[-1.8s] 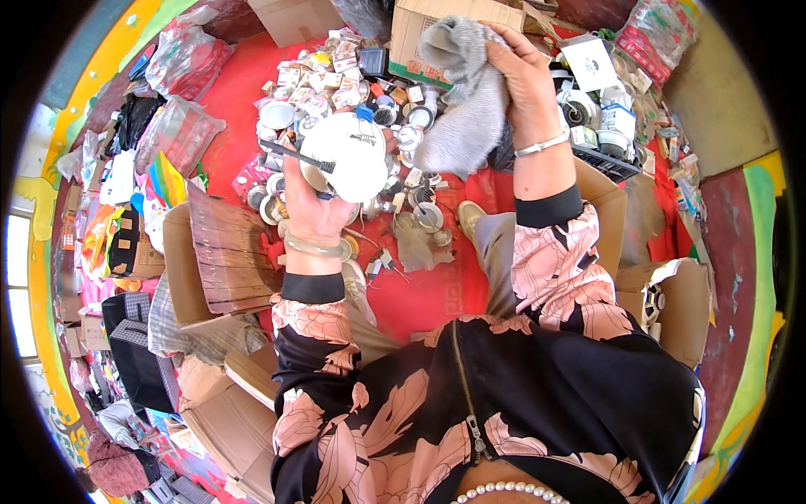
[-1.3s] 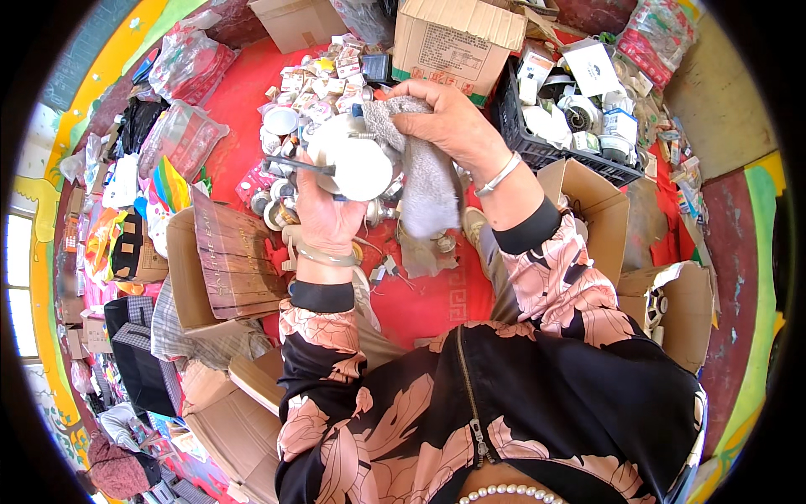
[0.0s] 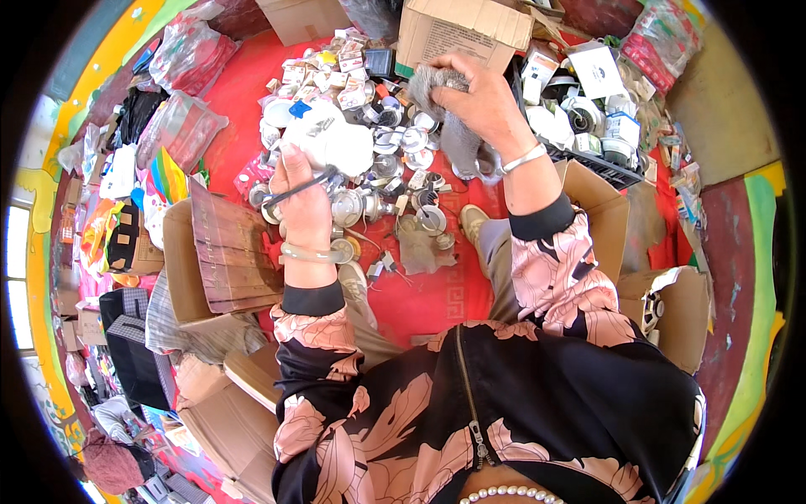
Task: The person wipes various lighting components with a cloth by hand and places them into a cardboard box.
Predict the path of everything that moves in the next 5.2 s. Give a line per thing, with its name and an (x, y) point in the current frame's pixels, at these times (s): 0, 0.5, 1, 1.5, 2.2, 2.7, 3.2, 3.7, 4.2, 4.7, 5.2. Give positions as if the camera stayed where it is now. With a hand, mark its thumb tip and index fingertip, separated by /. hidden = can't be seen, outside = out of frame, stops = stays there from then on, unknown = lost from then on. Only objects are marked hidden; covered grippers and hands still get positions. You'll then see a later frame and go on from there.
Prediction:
white round downlight with blue clips and wire: (327, 141) (327, 138) (339, 144) (340, 146) (339, 135) (322, 138) (335, 135) (323, 133) (331, 141) (307, 141) (308, 141)
gray wiping cloth: (456, 123) (371, 177) (402, 159) (382, 168) (372, 112) (355, 161) (409, 137) (394, 197) (403, 167) (376, 213) (365, 180)
left hand: (281, 144)/(313, 135) (327, 145)/(324, 137) (311, 144)/(320, 143) (327, 144)/(328, 140) (316, 141)/(327, 116) (300, 147)/(308, 123) (312, 140)/(324, 114) (271, 147)/(298, 108) (268, 143)/(310, 103) (247, 159)/(279, 115) (254, 158)/(279, 119)
right hand: (431, 96)/(430, 70) (356, 145)/(361, 103) (399, 96)/(396, 86) (373, 125)/(386, 103) (378, 120)/(370, 100) (363, 162)/(353, 148) (398, 108)/(383, 92) (373, 144)/(360, 129) (384, 128)/(370, 112) (355, 167)/(347, 153) (355, 157)/(351, 141)

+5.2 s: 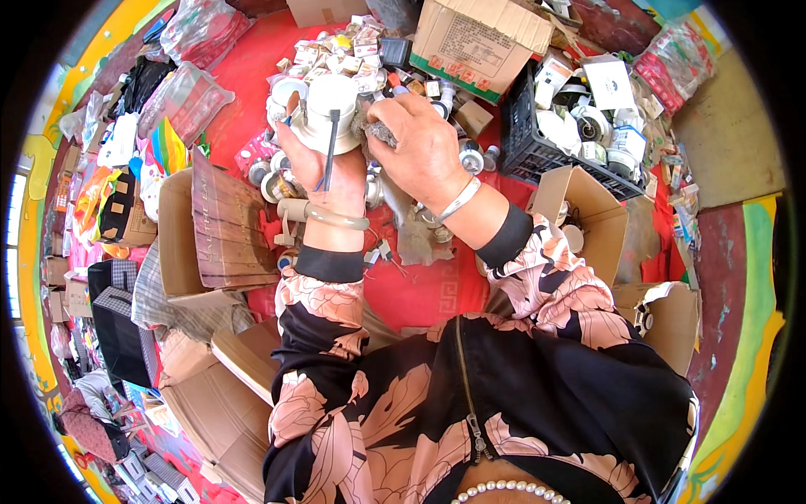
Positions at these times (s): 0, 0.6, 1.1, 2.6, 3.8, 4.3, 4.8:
white round downlight with blue clips and wire: (327, 113) (335, 113) (336, 107) (322, 114) (325, 121) (387, 164) (403, 186)
gray wiping cloth: (384, 157) (389, 204) (386, 193) (405, 181) (442, 114) (447, 160) (462, 182)
left hand: (271, 124)/(301, 89) (282, 117)/(302, 85) (274, 115)/(301, 80) (264, 121)/(297, 84) (238, 123)/(310, 72) (307, 109)/(384, 106) (366, 116)/(403, 131)
right hand: (376, 133)/(374, 117) (373, 145)/(368, 131) (361, 142)/(351, 141) (371, 133)/(381, 121) (445, 66)/(438, 58) (410, 122)/(404, 104) (418, 145)/(409, 123)

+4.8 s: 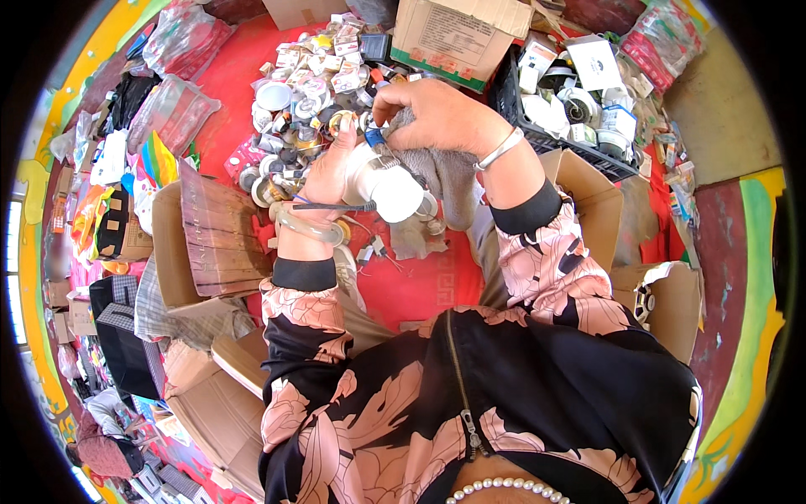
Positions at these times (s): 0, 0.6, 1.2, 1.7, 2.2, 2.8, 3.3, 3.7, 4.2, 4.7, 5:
white round downlight with blue clips and wire: (383, 183) (323, 143) (338, 164) (347, 138) (335, 148) (338, 140) (347, 135) (313, 137) (343, 143) (318, 122) (310, 115)
gray wiping cloth: (441, 174) (418, 75) (331, 149) (402, 90) (344, 125) (391, 107) (371, 152) (432, 120) (371, 182) (424, 121) (314, 158)
left hand: (339, 116)/(380, 127) (257, 119)/(337, 95) (301, 116)/(343, 104) (300, 111)/(356, 98) (291, 113)/(337, 95) (292, 116)/(345, 95) (306, 106)/(337, 92) (260, 128)/(314, 96) (304, 115)/(337, 97) (265, 124)/(310, 89) (257, 126)/(305, 90)
right hand: (393, 140)/(383, 119) (454, 25)/(442, 16) (338, 157)/(321, 128) (406, 59)/(405, 57) (346, 135)/(331, 107) (403, 54)/(379, 60) (382, 85)/(370, 87) (462, 51)/(431, 51) (340, 120)/(335, 103) (446, 51)/(424, 51) (331, 165)/(314, 157)

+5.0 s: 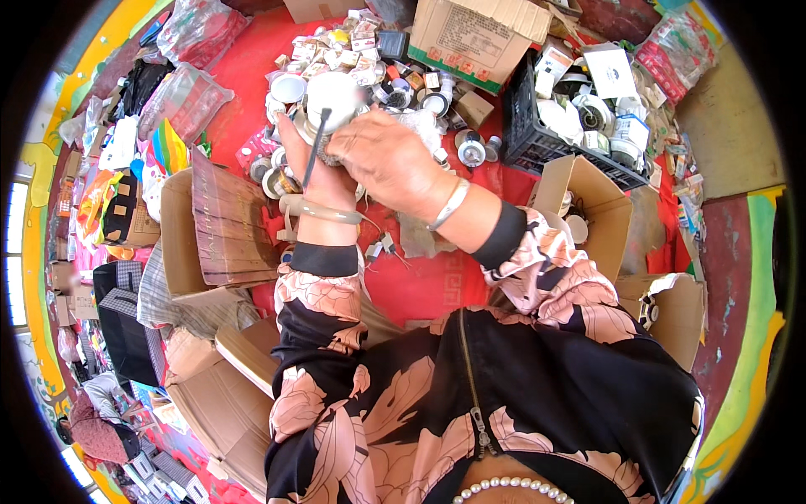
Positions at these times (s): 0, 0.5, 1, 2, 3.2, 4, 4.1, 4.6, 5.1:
white round downlight with blue clips and wire: (329, 108) (321, 109) (315, 116) (385, 65) (325, 117) (325, 115) (333, 119) (349, 116) (350, 112)
gray wiping cloth: (332, 151) (366, 204) (348, 135) (416, 153) (344, 113) (352, 122) (351, 144) (381, 166) (386, 180)
left hand: (275, 117)/(325, 84) (252, 126)/(290, 85) (247, 132)/(288, 88) (284, 107)/(303, 93) (301, 120)/(336, 88) (296, 109)/(323, 85) (301, 109)/(332, 88) (315, 107)/(334, 91) (352, 112)/(341, 93)
right hand: (348, 159)/(332, 151) (352, 156)/(337, 144) (368, 149)/(348, 139) (429, 72)/(422, 72) (346, 124)/(338, 82) (380, 111)/(362, 84) (354, 143)/(335, 125) (370, 133)/(356, 120) (372, 127)/(360, 114)

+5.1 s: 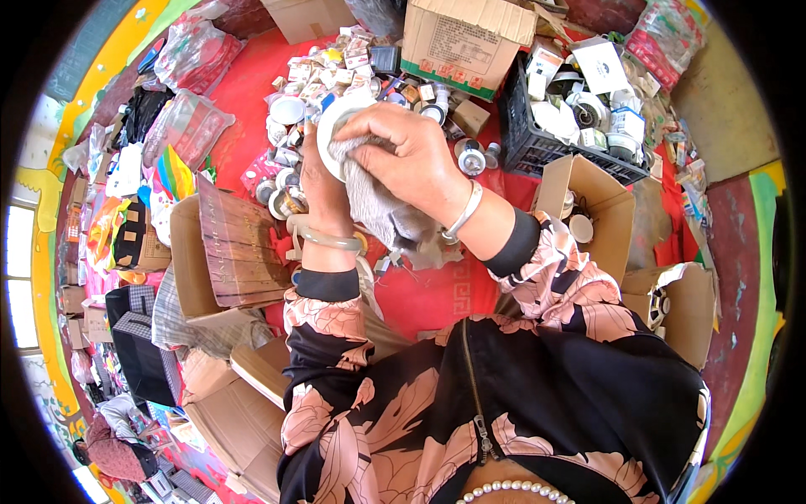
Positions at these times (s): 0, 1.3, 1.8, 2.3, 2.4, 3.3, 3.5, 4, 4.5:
white round downlight with blue clips and wire: (345, 135) (353, 147) (332, 135) (329, 139) (333, 139) (337, 133) (310, 129) (300, 126) (291, 123)
gray wiping cloth: (382, 199) (365, 137) (401, 125) (419, 117) (402, 124) (372, 182) (412, 222) (344, 133) (353, 164)
left hand: (346, 135)/(334, 116) (315, 128)/(339, 109) (303, 134)/(320, 115) (307, 131)/(332, 116) (310, 128)/(335, 112) (295, 133)/(328, 116) (271, 136)/(296, 115) (312, 128)/(331, 108) (267, 140)/(286, 118)
right hand: (364, 149)/(352, 138) (366, 123)/(342, 110) (405, 175)/(389, 188) (432, 85)/(411, 66) (420, 85)/(399, 64) (366, 154)/(350, 141) (408, 203)/(384, 209) (371, 124)/(351, 98) (365, 153)/(347, 139)

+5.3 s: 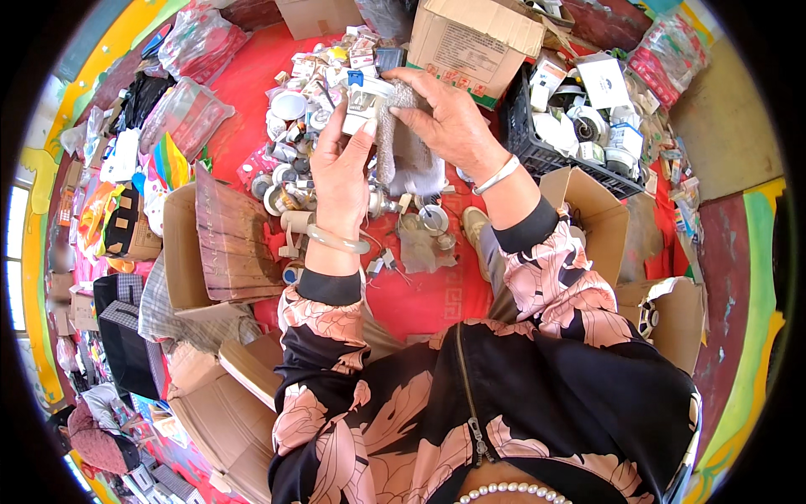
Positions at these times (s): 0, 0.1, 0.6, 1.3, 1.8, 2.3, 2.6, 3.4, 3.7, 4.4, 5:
white round downlight with blue clips and wire: (365, 107) (367, 105) (401, 84) (431, 75) (362, 112) (391, 86) (393, 79) (350, 111) (359, 93) (358, 97) (395, 90)
gray wiping cloth: (408, 145) (406, 149) (432, 125) (392, 125) (384, 140) (333, 120) (332, 125) (332, 145) (356, 142) (357, 149) (362, 109)
left hand: (370, 126)/(352, 98) (378, 128)/(354, 96) (438, 158)/(406, 116) (316, 122)/(309, 104) (334, 123)/(320, 106) (374, 133)/(346, 94) (377, 127)/(324, 94) (348, 126)/(321, 103) (332, 114)/(329, 90) (327, 115)/(331, 98) (377, 127)/(356, 88)
right hand: (399, 111)/(396, 76) (400, 104)/(401, 74) (442, 84)/(428, 77) (462, 80)/(458, 71) (393, 125)/(404, 102) (409, 105)/(411, 88) (413, 109)/(420, 85) (382, 155)/(374, 118) (396, 137)/(384, 105) (395, 139)/(377, 110) (408, 117)/(407, 98)

